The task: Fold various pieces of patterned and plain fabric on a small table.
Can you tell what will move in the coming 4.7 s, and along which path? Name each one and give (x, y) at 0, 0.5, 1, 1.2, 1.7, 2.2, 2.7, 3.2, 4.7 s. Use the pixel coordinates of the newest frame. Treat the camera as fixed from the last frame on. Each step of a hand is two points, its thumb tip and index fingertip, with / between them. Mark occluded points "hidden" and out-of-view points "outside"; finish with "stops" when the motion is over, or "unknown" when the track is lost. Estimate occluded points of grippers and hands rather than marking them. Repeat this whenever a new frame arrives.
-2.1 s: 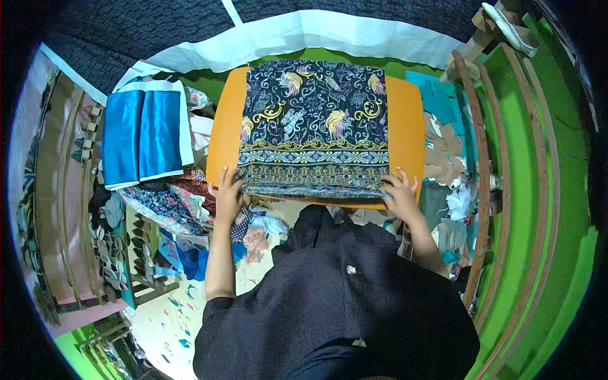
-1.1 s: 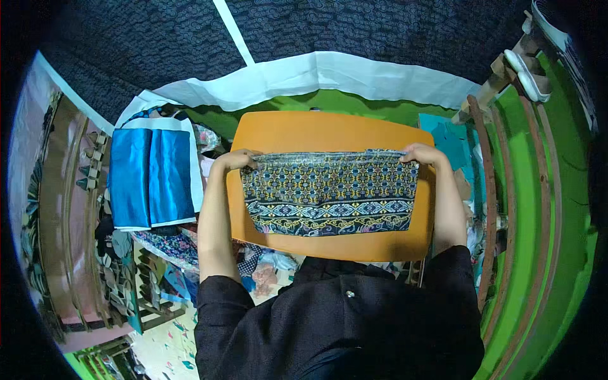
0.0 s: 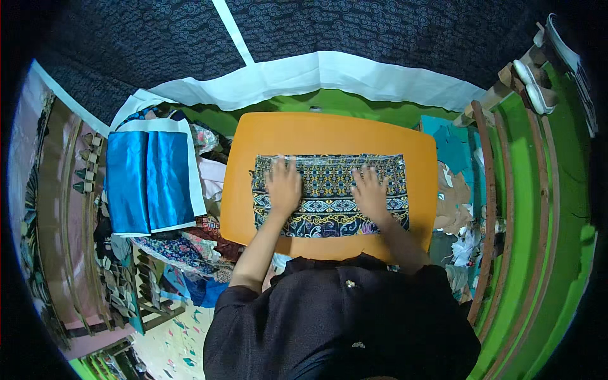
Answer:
dark patterned batik fabric: (330, 196) (329, 196) (332, 196) (332, 196) (321, 197) (317, 203) (337, 200) (341, 198) (349, 198)
left hand: (297, 176)/(292, 159) (283, 192)/(270, 174) (302, 164)/(297, 145) (318, 173)/(316, 151) (287, 200)/(279, 194) (319, 219)/(320, 202) (339, 224)/(335, 203) (318, 201)/(298, 195) (314, 235)/(307, 231)
right hand: (355, 187)/(360, 169) (370, 193)/(377, 175) (395, 211)/(420, 204) (385, 228)/(409, 216) (380, 168)/(394, 151) (327, 218)/(327, 200) (352, 205)/(345, 189) (365, 195)/(380, 192) (378, 238)/(382, 235)

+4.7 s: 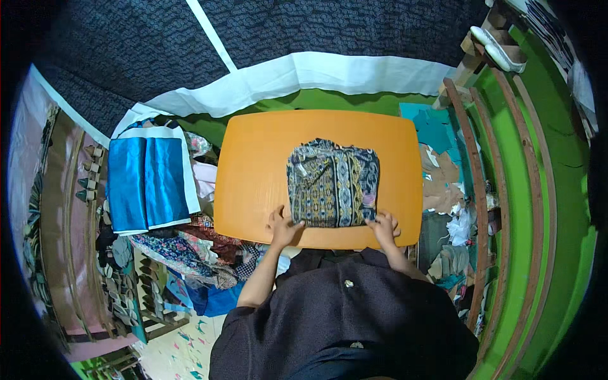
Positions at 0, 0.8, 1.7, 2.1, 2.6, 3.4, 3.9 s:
dark patterned batik fabric: (333, 185) (337, 194) (333, 195) (331, 191) (332, 195) (331, 198) (339, 145)
left hand: (302, 224)/(295, 221) (332, 187)/(331, 144) (315, 185)/(308, 165) (309, 160)/(303, 161) (324, 170)/(315, 169) (321, 178)/(313, 172) (321, 182)/(324, 172)
right hand: (366, 222)/(371, 220) (359, 179)/(366, 171) (359, 172)/(363, 168) (355, 161)/(368, 154) (344, 164)/(350, 153) (346, 174)/(353, 162) (366, 188)/(362, 179)

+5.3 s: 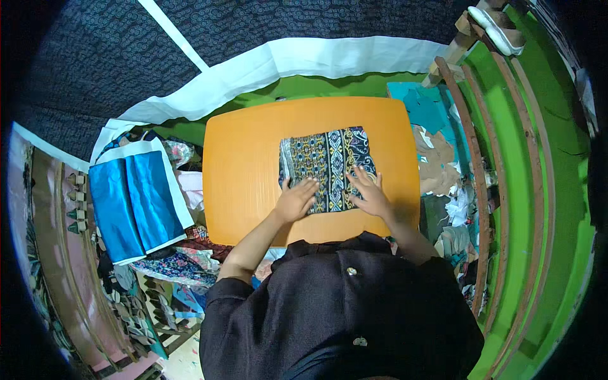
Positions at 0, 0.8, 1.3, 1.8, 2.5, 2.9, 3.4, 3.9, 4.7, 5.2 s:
dark patterned batik fabric: (328, 171) (324, 183) (328, 197) (328, 183) (331, 187) (354, 186) (448, 161) (448, 160) (496, 209) hidden
left hand: (314, 205)/(317, 184) (301, 165)/(303, 157) (310, 196)/(306, 170) (312, 151)/(308, 146) (315, 159)/(310, 149) (342, 170)/(340, 159) (426, 140)/(426, 145) (442, 118)/(448, 129) (480, 163)/(494, 172) unknown
right hand: (356, 197)/(352, 174) (371, 166)/(367, 154) (363, 189)/(376, 174) (368, 159)/(373, 160) (353, 173)/(372, 168) (384, 181)/(395, 177) (502, 168)/(526, 163) (491, 191)/(472, 166) (522, 263)/(526, 228) unknown

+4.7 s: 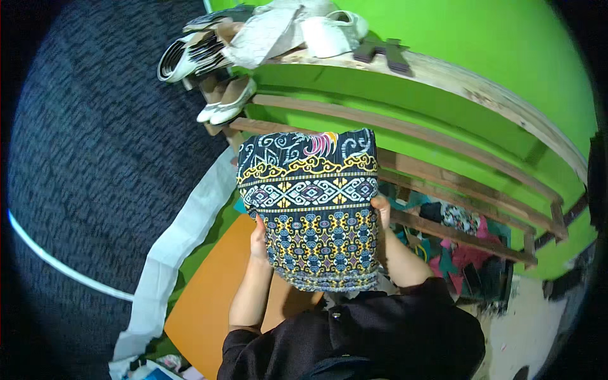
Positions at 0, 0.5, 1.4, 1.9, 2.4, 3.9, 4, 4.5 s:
dark patterned batik fabric: (313, 209) (527, 173) (491, 82) (486, 89) outside stops
left hand: (256, 215)/(278, 200) (350, 98)/(380, 92) (407, 27)/(388, 18) (437, 45)/(421, 31) (313, 85)/(306, 60) outside outside outside
right hand: (371, 199)/(341, 184) (517, 108)/(507, 98) (483, 54)/(483, 49) (453, 47)/(453, 33) (516, 138)/(522, 123) (230, 379)/(222, 376) outside outside

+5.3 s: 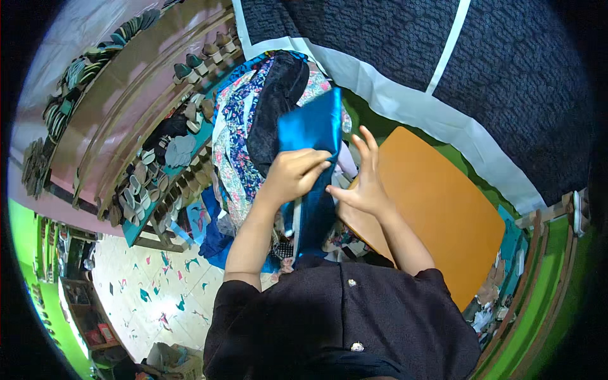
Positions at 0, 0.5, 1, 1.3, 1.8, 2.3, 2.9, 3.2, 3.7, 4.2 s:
blue satin fabric with white edge: (313, 152) (347, 196) (369, 215) (371, 232) (390, 258) (412, 282) (411, 299) (411, 301) (428, 301) (411, 304)
left hand: (326, 164)/(325, 157) (324, 211)/(324, 181) (358, 194)/(359, 191) (374, 224)/(374, 222) (405, 304)/(409, 299) (403, 297)/(409, 294) (384, 315)/(396, 307) (386, 286)/(386, 276) (373, 293)/(373, 294) (427, 300)/(430, 298)
right hand: (331, 188)/(350, 141) (422, 177)/(423, 170) (414, 225)/(415, 221) (405, 282)/(410, 251) (404, 311)/(408, 297) (439, 325)/(440, 317) (457, 323)/(465, 315) (451, 324)/(457, 317) (476, 332)/(484, 323) (463, 334)/(479, 334)

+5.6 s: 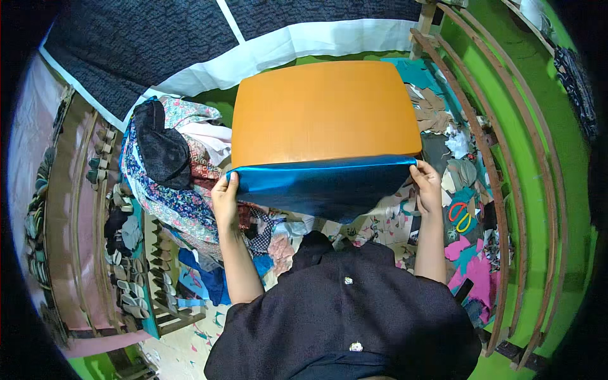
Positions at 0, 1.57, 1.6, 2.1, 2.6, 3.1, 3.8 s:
blue satin fabric with white edge: (325, 185) (333, 134) (332, 130) (323, 93) (326, 121) (326, 125) (324, 114)
left hand: (234, 173)/(243, 173) (242, 95)/(236, 93) (242, 87)/(236, 87) (253, 49)/(250, 50) (276, 97)/(270, 90) (283, 150)/(274, 150) (274, 124)/(267, 112)
right hand: (412, 167)/(409, 163) (430, 90)/(432, 87) (427, 85)/(429, 83) (385, 36)/(388, 36) (359, 89)/(374, 75) (373, 149)/(388, 143) (377, 102)/(378, 97)

